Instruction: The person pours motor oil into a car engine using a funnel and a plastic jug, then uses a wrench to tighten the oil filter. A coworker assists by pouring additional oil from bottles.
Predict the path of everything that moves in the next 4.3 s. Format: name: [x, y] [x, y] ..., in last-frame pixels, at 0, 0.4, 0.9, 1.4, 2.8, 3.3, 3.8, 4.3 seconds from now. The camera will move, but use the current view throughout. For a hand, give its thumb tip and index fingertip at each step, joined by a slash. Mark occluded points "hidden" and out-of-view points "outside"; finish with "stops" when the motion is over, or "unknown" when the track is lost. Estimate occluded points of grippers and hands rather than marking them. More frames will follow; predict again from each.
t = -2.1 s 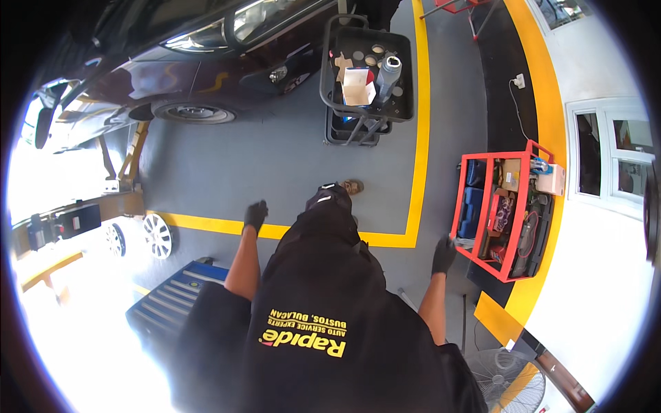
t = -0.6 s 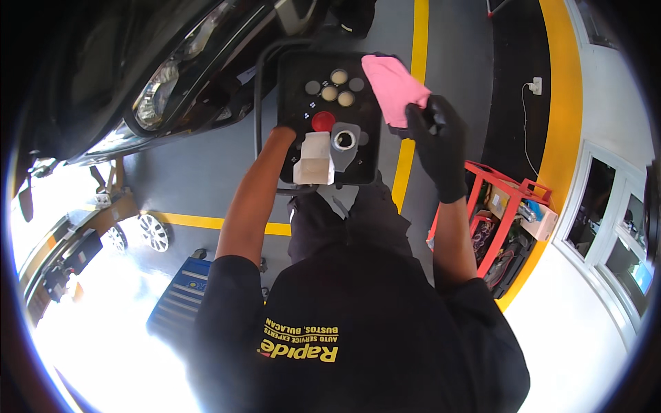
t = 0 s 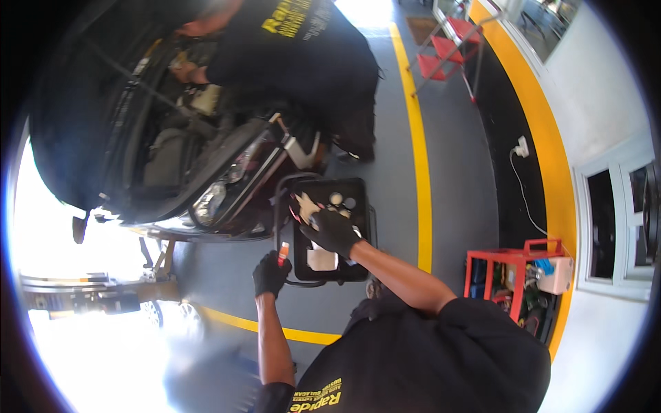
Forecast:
pink cloth: [297, 214] [326, 222] [326, 222] hidden hidden hidden hidden hidden
torn brown cardboard piece: [307, 206] [316, 216] [316, 216] [316, 216] hidden hidden hidden hidden
small bottle of orange additive: [283, 254] [342, 276] [494, 166] [457, 52] outside outside outside [256, 5]
left hand: [287, 261]/[278, 261] [356, 290]/[348, 278] [497, 184]/[498, 180] [466, 68]/[463, 62] outside outside [249, 29]/[240, 29] [234, 25]/[233, 34]
right hand: [304, 226]/[314, 224] [344, 271]/[359, 269] [506, 162]/[503, 151] [470, 53]/[456, 40] outside outside outside [259, 4]/[257, 4]

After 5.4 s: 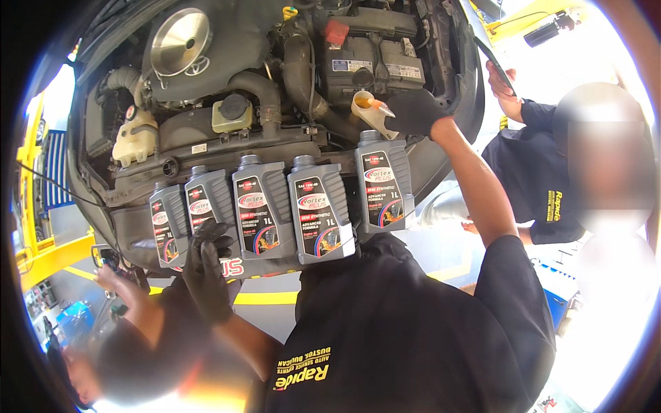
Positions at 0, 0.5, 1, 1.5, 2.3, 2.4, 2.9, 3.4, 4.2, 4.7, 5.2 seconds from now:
small bottle of orange additive: [380, 107] hidden hidden hidden hidden hidden [396, 85] [317, 339] [258, 412] [216, 405] [157, 378]
left hand: [206, 241]/[212, 224] [270, 270]/[274, 251] [274, 277]/[279, 259] [263, 290]/[266, 274] [263, 288]/[266, 275] [267, 287]/[271, 275] [294, 296]/[297, 278] [331, 339]/[328, 321] [267, 405]/[260, 400] [222, 402]/[219, 397] [165, 373]/[161, 367]
right hand: [393, 122]/[398, 115] [391, 118]/[395, 110] [394, 103]/[393, 98] [369, 83]/[367, 81] [369, 89]/[361, 83] [375, 90]/[366, 84] [393, 99]/[405, 93] [353, 337]/[339, 327] outside [215, 409]/[209, 405] [156, 384]/[150, 378]

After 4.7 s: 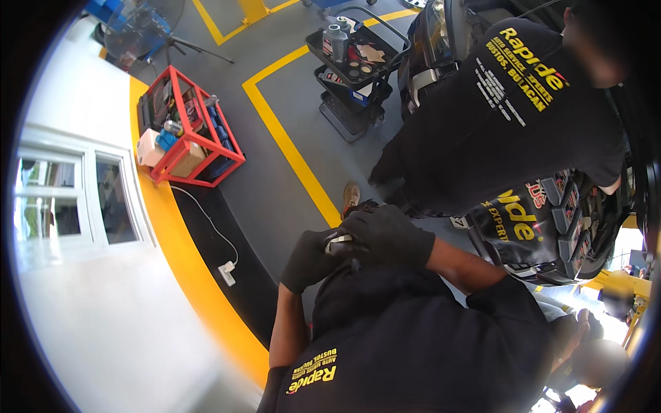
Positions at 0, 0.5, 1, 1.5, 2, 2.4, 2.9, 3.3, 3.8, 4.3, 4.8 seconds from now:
small bottle of orange additive: [337, 245] [314, 107] [331, 76] [366, 77] hidden hidden hidden hidden hidden hidden hidden
left hand: [349, 252]/[350, 241] [329, 124]/[331, 116] [333, 87]/[338, 84] [366, 84]/[372, 74] [375, 131]/[379, 133] [403, 230]/[404, 230] [471, 268]/[469, 263] [511, 362]/[508, 357] [518, 348]/[517, 346] [529, 374]/[528, 371] [538, 396]/[537, 393]
right hand: [343, 249]/[343, 232] [321, 103]/[326, 90] [335, 68]/[344, 64] [357, 113]/[363, 120] [401, 171]/[391, 178] [394, 253]/[390, 260] [411, 326]/[406, 323] [438, 367]/[433, 365] [484, 402]/[480, 401] [476, 397]/[474, 397] [495, 411]/[492, 411]

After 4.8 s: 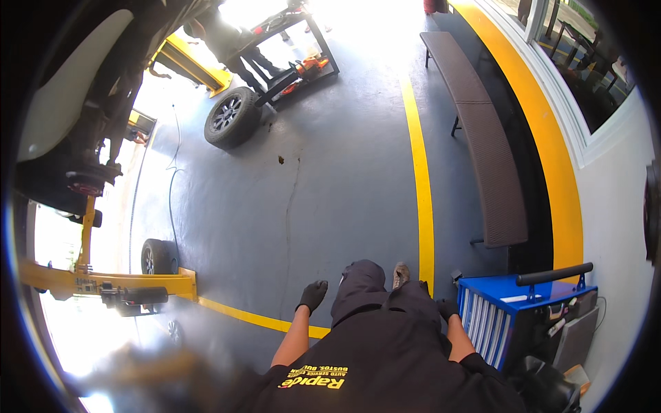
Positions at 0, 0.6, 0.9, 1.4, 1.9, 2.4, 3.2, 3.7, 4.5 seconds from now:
white plastic jug: hidden [314, 53] [314, 53] [314, 53] [313, 53] [331, 38] [371, 3] [403, 57] [369, 348]
left hand: [325, 282]/[324, 285] [316, 125]/[316, 132] [339, 54]/[342, 59] [339, 41]/[340, 43] [302, 47]/[304, 53] [328, 35]/[331, 39] outside [396, 51]/[403, 53] [398, 353]/[391, 352]
right hand: [438, 301]/[442, 303] [435, 137]/[439, 144] [448, 126]/[453, 131] [417, 41]/[418, 46] [415, 33]/[417, 34] [426, 22]/[427, 24] [380, 0]/outside [398, 56]/[397, 59] [348, 368]/[338, 374]

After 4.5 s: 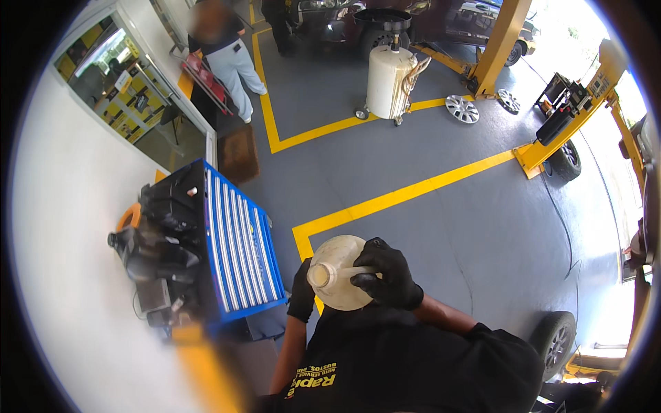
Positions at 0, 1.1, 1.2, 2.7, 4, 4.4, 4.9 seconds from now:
white plastic jug: [342, 273] [306, 22] [307, 20] outside outside outside outside
left hand: [312, 267]/[319, 261] [302, 27]/[299, 27] [304, 25]/[301, 24] outside outside outside outside/[336, 0]
right hand: [352, 278]/[359, 266] [306, 8]/[309, 8] [307, 6]/[310, 6] outside outside stops

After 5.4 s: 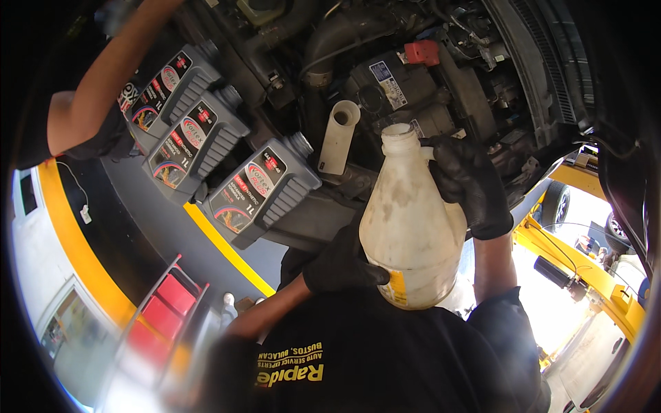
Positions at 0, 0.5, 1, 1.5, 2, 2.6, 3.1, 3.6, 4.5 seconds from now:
white plastic jug: [412, 224] [408, 226] [406, 227] [406, 235] [406, 240] [404, 245] stops
right hand: [440, 144]/[423, 150] [439, 150]/[437, 164] [433, 150]/[429, 163] [436, 158]/[430, 169] [435, 162]/[425, 168] [436, 167]/[423, 171] [437, 172]/[421, 176] [437, 177]/[421, 175] [439, 177]/[424, 171]

